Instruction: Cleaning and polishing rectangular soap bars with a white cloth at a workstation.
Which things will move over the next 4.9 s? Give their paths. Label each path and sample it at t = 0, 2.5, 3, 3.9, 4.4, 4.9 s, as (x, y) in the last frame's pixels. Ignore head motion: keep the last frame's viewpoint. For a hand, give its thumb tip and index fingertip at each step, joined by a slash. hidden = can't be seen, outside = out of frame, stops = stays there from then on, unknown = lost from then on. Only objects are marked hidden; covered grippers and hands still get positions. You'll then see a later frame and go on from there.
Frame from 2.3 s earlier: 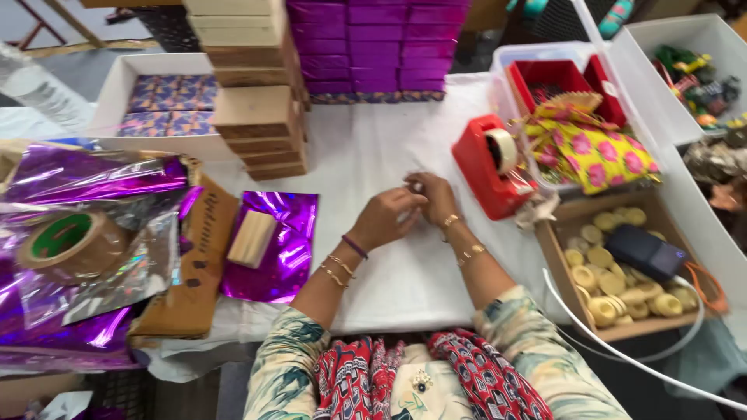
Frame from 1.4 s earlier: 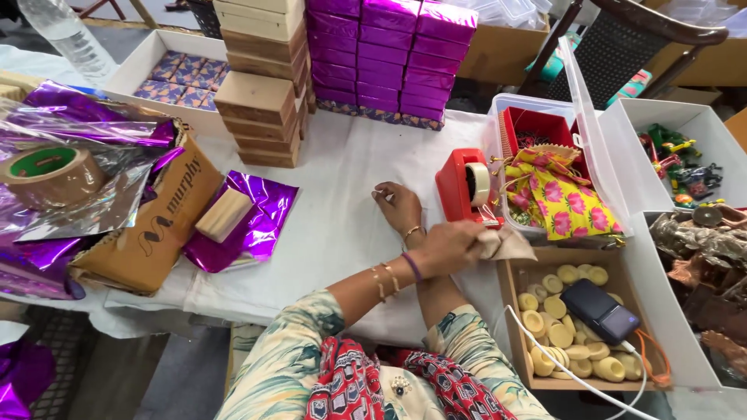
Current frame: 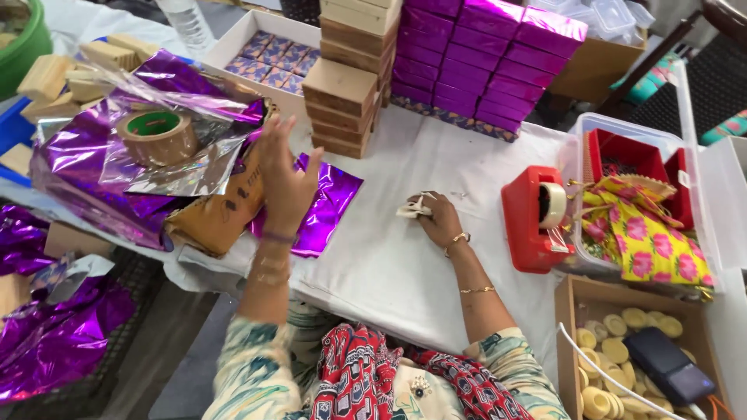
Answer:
small white cloth: (413, 209) (400, 204) (401, 202) (474, 207) (450, 199) (430, 183)
beige rectangular soap bar: (17, 160) hidden (3, 138) (438, 195) (438, 178) (452, 189)
right hand: (423, 218)/(410, 201) (412, 220)/(405, 200) (408, 219)/(403, 202) (478, 201)/(478, 189) (454, 206)/(456, 187) (435, 198)/(434, 175)

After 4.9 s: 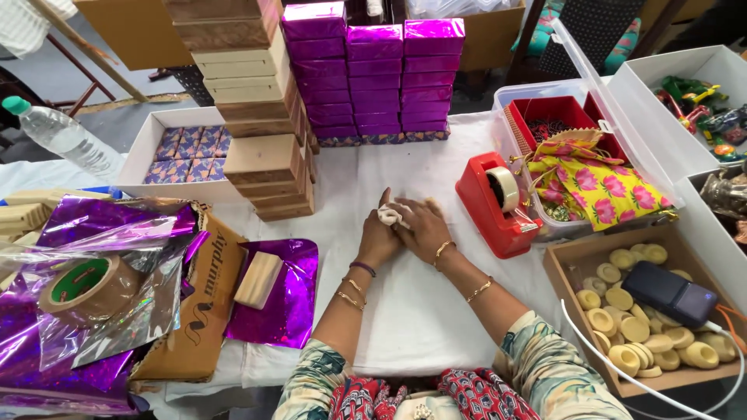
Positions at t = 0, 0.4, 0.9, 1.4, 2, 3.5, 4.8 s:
small white cloth: (392, 215) (395, 221) (402, 214) (414, 201) (440, 199) (430, 200) (418, 201)
beige rectangular soap bar: (416, 211) (418, 210) (396, 220) (405, 217) (414, 213) (420, 220) (414, 223)
left hand: (412, 232)/(388, 184) (405, 229)/(384, 184) (410, 231)/(384, 188) (415, 229)/(396, 207) (413, 224)/(399, 195) (424, 238)/(415, 215) (419, 239)/(411, 216)
right hand: (403, 224)/(394, 203) (404, 232)/(396, 212) (411, 224)/(403, 209) (416, 215)/(416, 197) (440, 200)/(438, 189) (437, 206)/(433, 194) (424, 212)/(423, 195)

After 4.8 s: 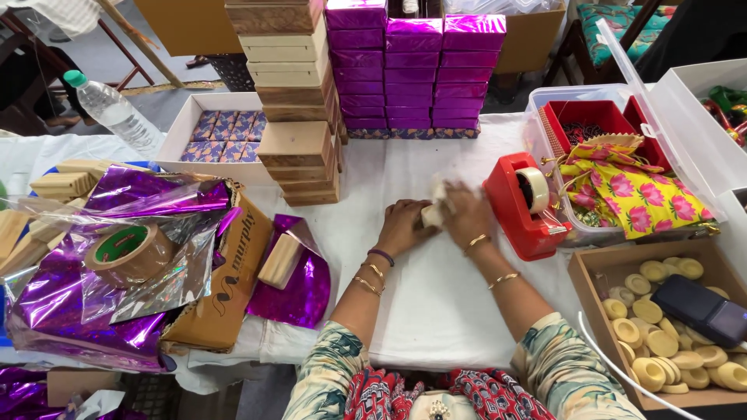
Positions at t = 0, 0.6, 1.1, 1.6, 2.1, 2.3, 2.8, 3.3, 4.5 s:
small white cloth: (438, 194) (432, 202) (424, 212) (418, 212) (420, 212) (447, 195) (446, 195) (444, 195) (432, 209)
beige rectangular soap bar: (432, 216) (430, 216) (427, 220) (446, 206) (426, 222) (435, 214) (434, 213) (433, 214) (428, 221)
right hand: (443, 205)/(443, 188) (442, 212)/(432, 190) (429, 220)/(425, 200) (426, 220)/(419, 203) (428, 218)/(421, 200) (447, 201)/(445, 188) (443, 203)/(442, 189) (447, 204)/(443, 190) (435, 214)/(431, 197)

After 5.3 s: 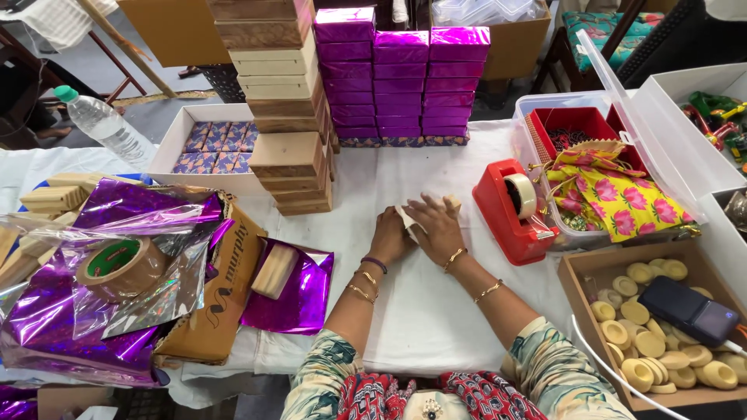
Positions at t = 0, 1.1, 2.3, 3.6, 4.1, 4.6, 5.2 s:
small white cloth: (407, 218) (409, 219) (435, 220) outside hidden hidden (445, 184)
beige rectangular soap bar: (434, 212) (435, 214) (428, 233) (724, 136) (637, 127) (560, 119) (434, 202)
left hand: (418, 239)/(414, 219) (421, 239)/(417, 217) (440, 248)/(428, 222) (712, 154)/(724, 114) unknown
right hand: (417, 224)/(409, 206) (418, 225)/(411, 207) (439, 226)/(435, 208) outside unknown

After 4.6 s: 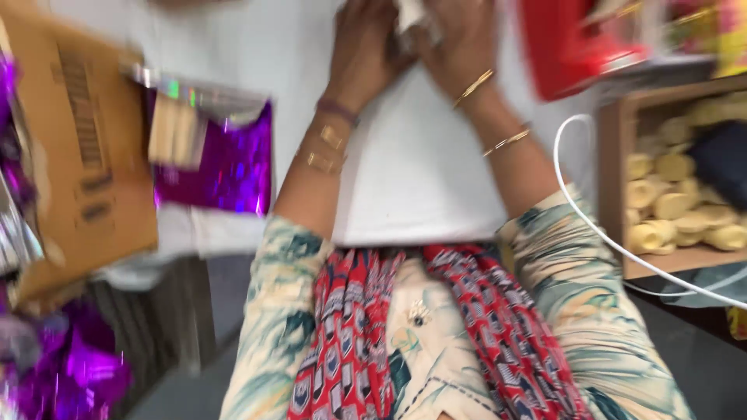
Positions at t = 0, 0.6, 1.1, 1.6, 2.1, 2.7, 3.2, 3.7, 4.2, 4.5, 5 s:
small white cloth: hidden (314, 143) (317, 156) (306, 169) (307, 165) (328, 138) (324, 142) (315, 154) (309, 161) (331, 135) (322, 142)
beige rectangular soap bar: (413, 37) (309, 166) (321, 174) (329, 157) (324, 160) (323, 163) (320, 163) (319, 167) (327, 151) (323, 160) (318, 164)
left hand: (415, 50)/(402, 21) (323, 178)/(304, 154) (333, 181)/(317, 160) (330, 186)/(317, 162) (329, 185)/(317, 164) (333, 179)/(316, 156) (333, 177)/(316, 154) (329, 181)/(315, 158) (328, 182)/(312, 166) (333, 179)/(315, 155) (330, 179)/(312, 157)

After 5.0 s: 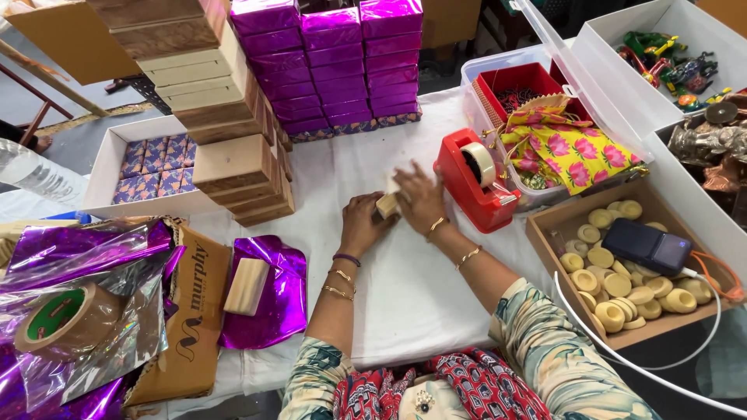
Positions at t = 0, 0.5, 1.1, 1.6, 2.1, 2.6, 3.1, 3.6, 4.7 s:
small white cloth: (394, 187) (397, 182) (377, 204) (374, 205) (382, 201) (384, 196) (382, 202) (372, 205) (400, 184)
right hand: (397, 195)/(393, 179) (399, 193)/(394, 177) (388, 209)/(380, 188) (386, 211)/(376, 191) (390, 208)/(381, 189) (392, 206)/(384, 188) (386, 207)/(377, 189) (385, 213)/(374, 191) (397, 197)/(393, 178)

